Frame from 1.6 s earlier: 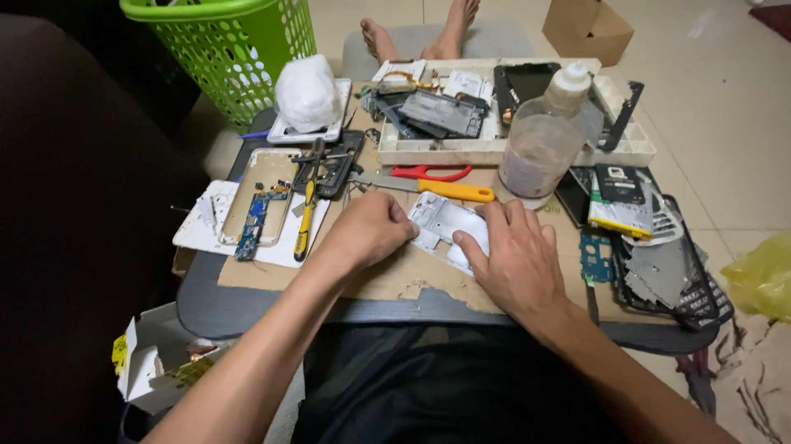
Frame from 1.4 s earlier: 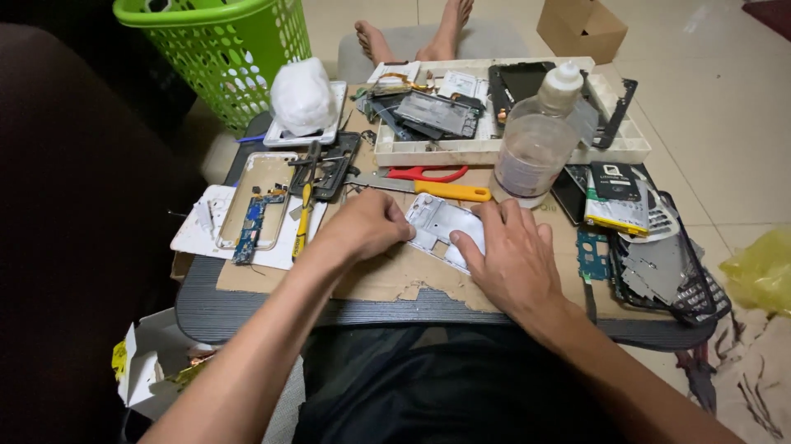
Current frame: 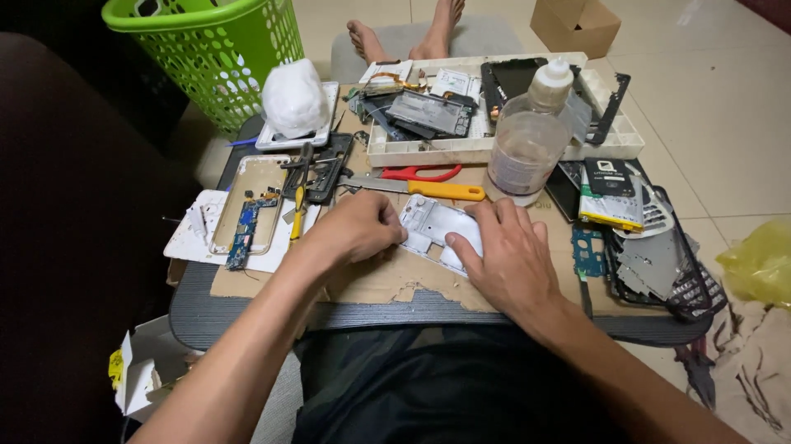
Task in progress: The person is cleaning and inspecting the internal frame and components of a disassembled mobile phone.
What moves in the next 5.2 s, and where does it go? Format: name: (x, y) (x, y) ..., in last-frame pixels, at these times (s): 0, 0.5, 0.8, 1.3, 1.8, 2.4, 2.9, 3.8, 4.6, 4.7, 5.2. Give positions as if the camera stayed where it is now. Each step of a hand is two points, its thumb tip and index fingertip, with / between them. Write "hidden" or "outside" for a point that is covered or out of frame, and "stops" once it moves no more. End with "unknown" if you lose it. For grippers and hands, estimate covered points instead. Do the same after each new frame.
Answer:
left hand: (400, 240)/(395, 243) (404, 237)/(399, 240) (402, 240)/(399, 243) (403, 243)/(397, 242) (398, 243)/(393, 244) (402, 244)/(397, 246) (397, 243)/(394, 246) (405, 240)/(401, 243) (405, 223)/(398, 228) (401, 229)/(396, 232) (394, 212)/(394, 215)

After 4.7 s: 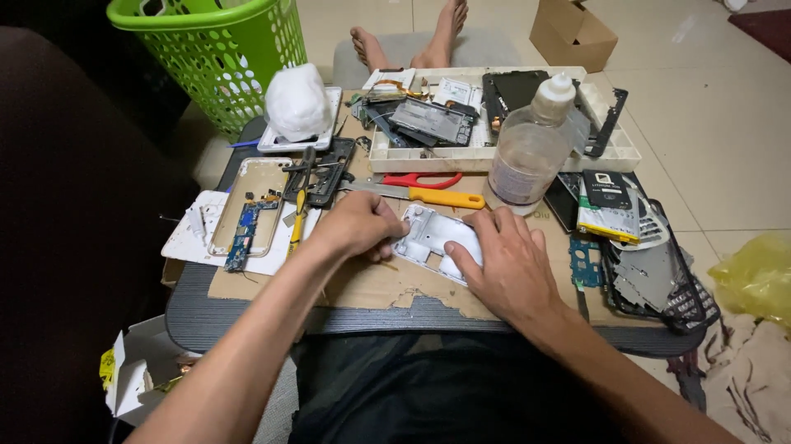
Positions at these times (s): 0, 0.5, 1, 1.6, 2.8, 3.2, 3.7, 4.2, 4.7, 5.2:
left hand: (402, 233)/(397, 236) (395, 216)/(395, 219) (399, 229)/(396, 227) (399, 230)/(401, 240) (400, 228)/(398, 234) (401, 235)/(398, 225) (399, 229)/(401, 227) (396, 235)/(401, 226) (398, 239)/(405, 233) (397, 236)/(399, 230)

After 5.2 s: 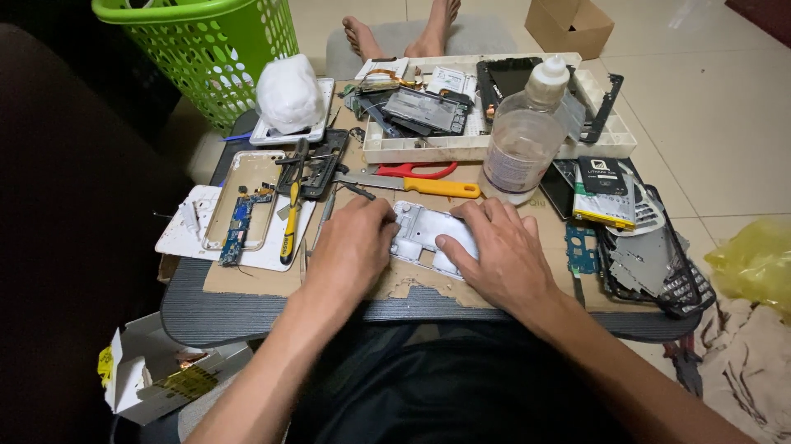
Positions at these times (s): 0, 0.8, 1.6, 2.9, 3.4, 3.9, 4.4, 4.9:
left hand: (391, 229)/(393, 224) (383, 234)/(392, 228) (381, 231)/(385, 236) (386, 222)/(388, 228) (386, 237)/(390, 236) (386, 234)/(388, 235) (406, 229)/(400, 227) (407, 218)/(391, 212)
right hand: (443, 235)/(452, 213) (426, 261)/(448, 213) (420, 265)/(444, 216) stops

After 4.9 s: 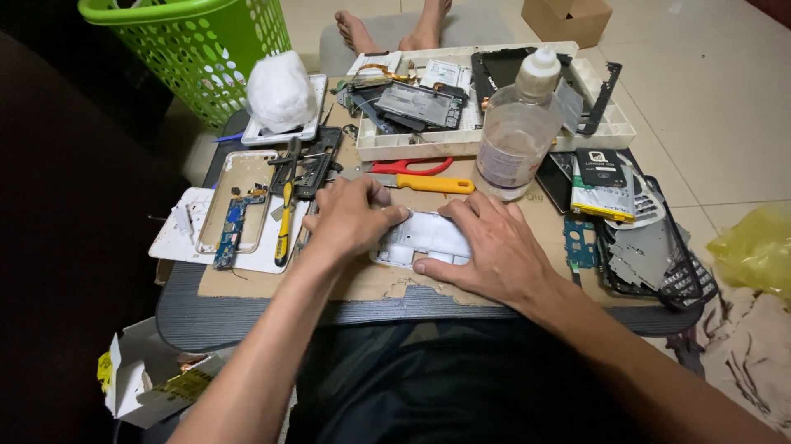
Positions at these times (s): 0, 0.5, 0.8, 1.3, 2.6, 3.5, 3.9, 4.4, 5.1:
white phone internal frame: (433, 239) (431, 238) (431, 239) (432, 238) (430, 241) (429, 238) (433, 221) (433, 228) (436, 220)
left hand: (403, 215)/(387, 208) (403, 218)/(395, 212) (395, 222)/(401, 209) (386, 225)/(387, 207) (389, 210)/(396, 204) (386, 214)/(383, 204) (373, 196)/(376, 191) (394, 191)/(394, 186) (411, 214)/(426, 203)
right hand: (415, 266)/(440, 215) (417, 262)/(442, 211) (417, 263)/(441, 210) (417, 264)/(442, 210) (418, 265)/(440, 212) (417, 269)/(446, 201) (449, 235)/(449, 194) (450, 241)/(446, 237) (451, 235)/(453, 238)

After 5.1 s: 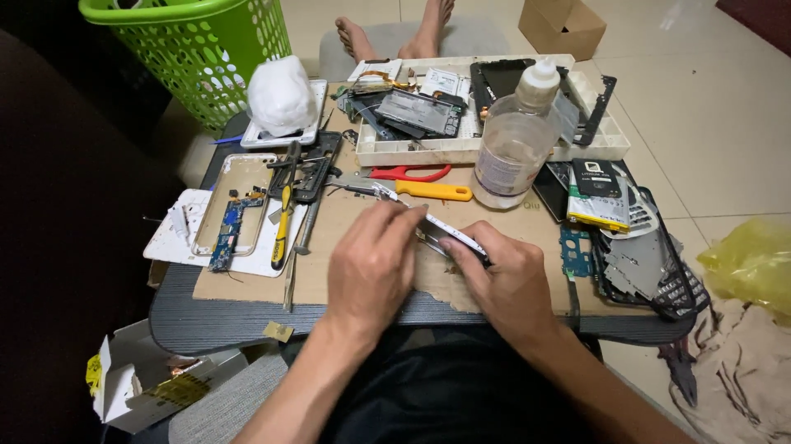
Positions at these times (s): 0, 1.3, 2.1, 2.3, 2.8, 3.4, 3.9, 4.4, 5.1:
left hand: (408, 222)/(423, 211) (419, 216)/(426, 206) (429, 216)/(452, 209) (417, 209)/(436, 203) (439, 220)/(455, 216) (439, 218)/(450, 212) (415, 202)/(427, 197) stops
right hand: (448, 243)/(450, 246) (448, 242)/(455, 249) (451, 236)/(460, 243) (450, 238)/(457, 246) (449, 236)/(458, 243) (453, 237)/(457, 240) (447, 206)/(449, 197) (457, 195)/(450, 212) (502, 227)/(503, 220)

